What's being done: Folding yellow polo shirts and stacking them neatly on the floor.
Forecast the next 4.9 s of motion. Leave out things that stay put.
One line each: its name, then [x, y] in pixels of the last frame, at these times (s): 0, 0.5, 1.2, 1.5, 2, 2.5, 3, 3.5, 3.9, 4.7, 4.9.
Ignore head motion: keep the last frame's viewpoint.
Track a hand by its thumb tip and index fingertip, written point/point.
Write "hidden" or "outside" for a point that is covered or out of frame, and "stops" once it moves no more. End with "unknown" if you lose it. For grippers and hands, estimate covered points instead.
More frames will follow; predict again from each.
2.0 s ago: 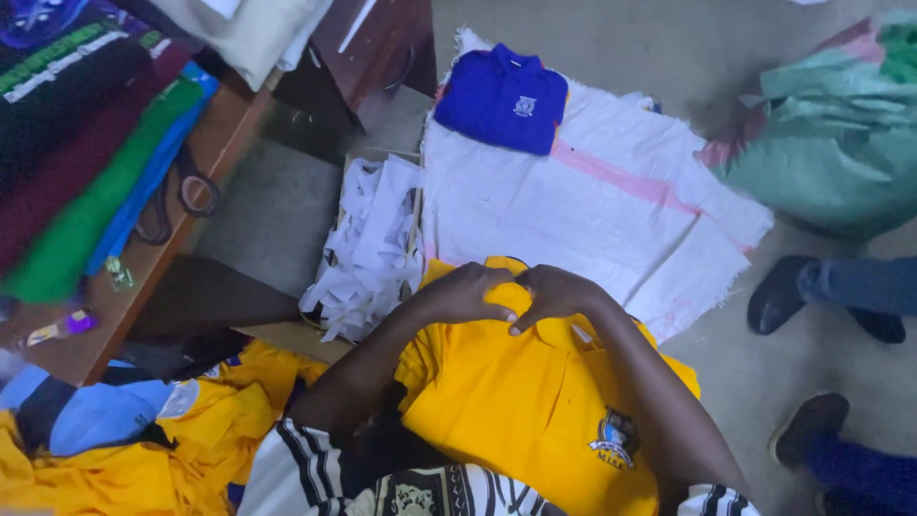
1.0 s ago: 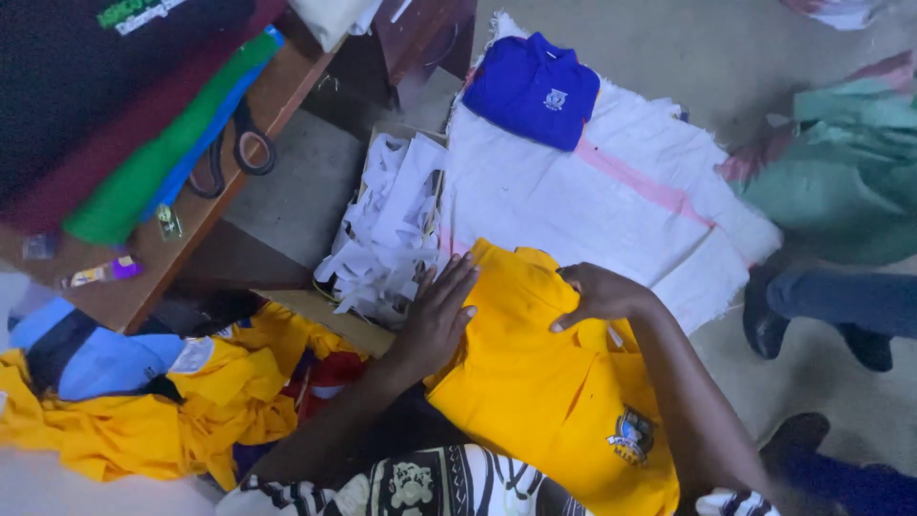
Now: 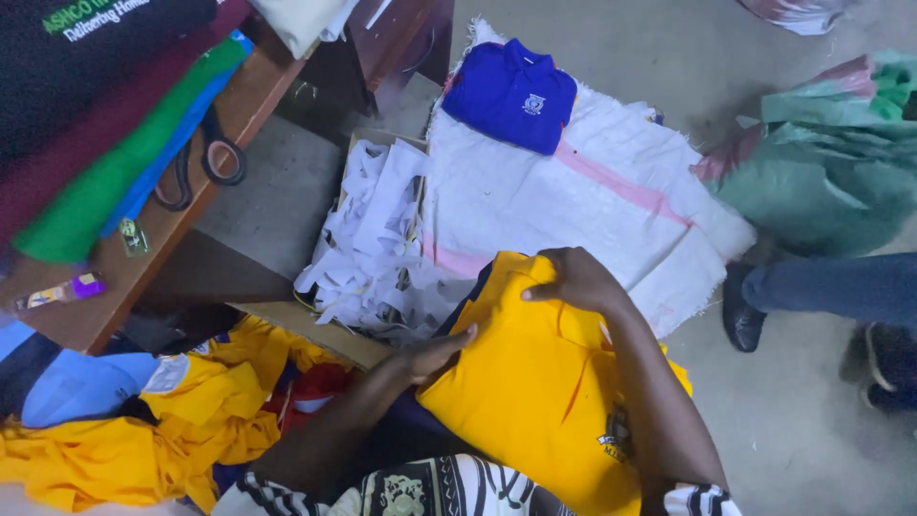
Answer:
stack of yellow polo shirts: [545, 384] [550, 390] [568, 384] [537, 374] [519, 369] [506, 377] [506, 372] [514, 383] [532, 395] [515, 379] [493, 368]
left hand: [466, 322]/[495, 343] [463, 341]/[445, 361] [490, 341]/[478, 311] [613, 370]/[630, 353] [587, 369]/[615, 345] [599, 386]/[615, 383] [587, 371]/[595, 363] [578, 419]/[584, 423] [579, 398]/[631, 409] [568, 391]/[621, 395] [601, 399]/[611, 366]
right hand: [530, 297]/[540, 278] [500, 280]/[500, 246] [583, 365]/[579, 335] [575, 428]/[597, 402] [633, 438]/[669, 428] [598, 447]/[624, 431] [571, 469]/[588, 461] [605, 462]/[644, 468] [628, 454]/[642, 444] [608, 468]/[621, 445] [607, 447]/[620, 431]

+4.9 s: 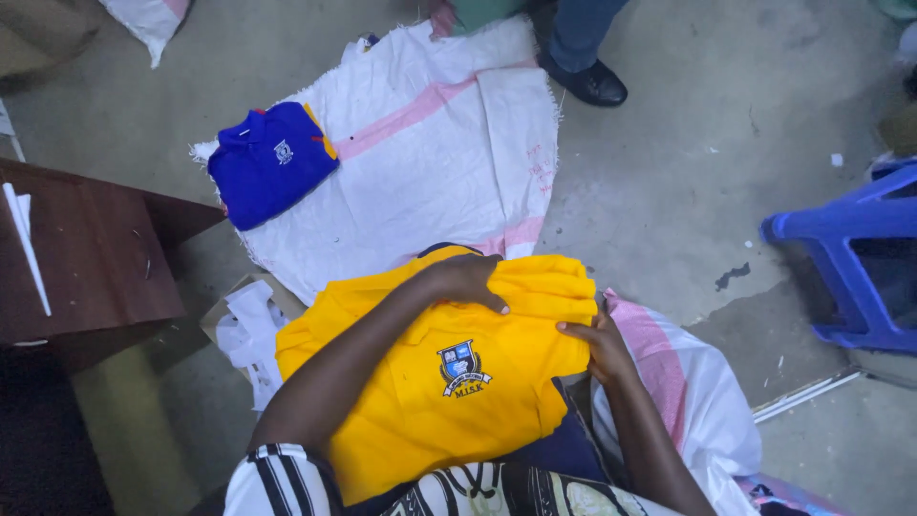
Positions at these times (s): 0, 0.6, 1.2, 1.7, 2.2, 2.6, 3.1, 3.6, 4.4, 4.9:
stack of yellow polo shirts: [424, 378] [425, 378] [430, 372] [430, 375] [419, 380] [434, 382] [434, 362] [432, 348] [444, 329] [447, 334]
left hand: [505, 312]/[501, 274] [499, 310]/[538, 272] [478, 368]/[502, 331] [508, 270]/[475, 265] [489, 299]/[464, 281] [493, 256]/[493, 236] [530, 344]/[543, 327] [544, 407]/[572, 385] [372, 340]/[357, 308] [472, 331]/[479, 293]
right hand: [562, 327]/[568, 300] [620, 321]/[593, 288] [575, 440]/[529, 367] [579, 325]/[579, 296] [487, 422]/[499, 298] [501, 328]/[504, 303] [539, 288]/[525, 302] [470, 257]/[451, 260] [504, 227]/[501, 198] [446, 221]/[434, 217]

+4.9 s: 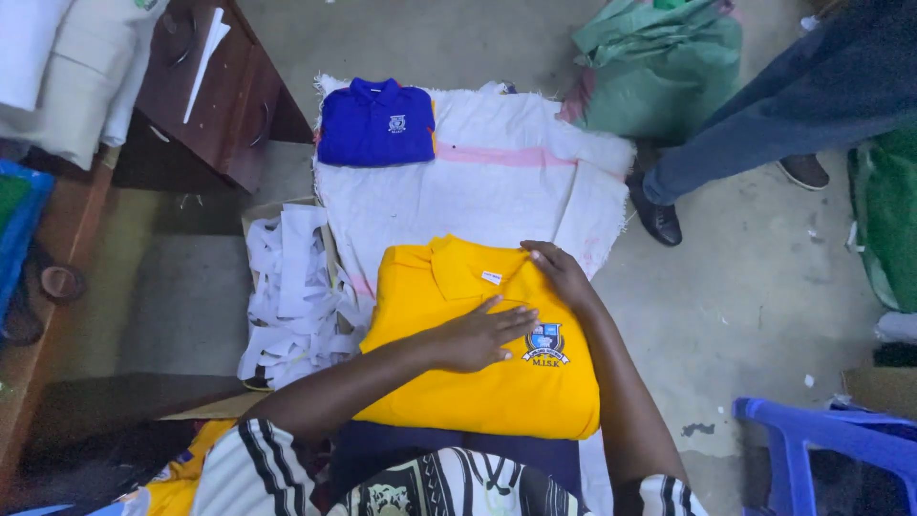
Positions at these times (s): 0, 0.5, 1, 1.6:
left hand: [511, 353]/[534, 325] [412, 293]/[420, 285] [457, 282]/[455, 272] [455, 273]/[457, 264]
right hand: [537, 253]/[524, 245] [556, 278]/[543, 266] [495, 289]/[496, 255] [492, 310]/[486, 278]

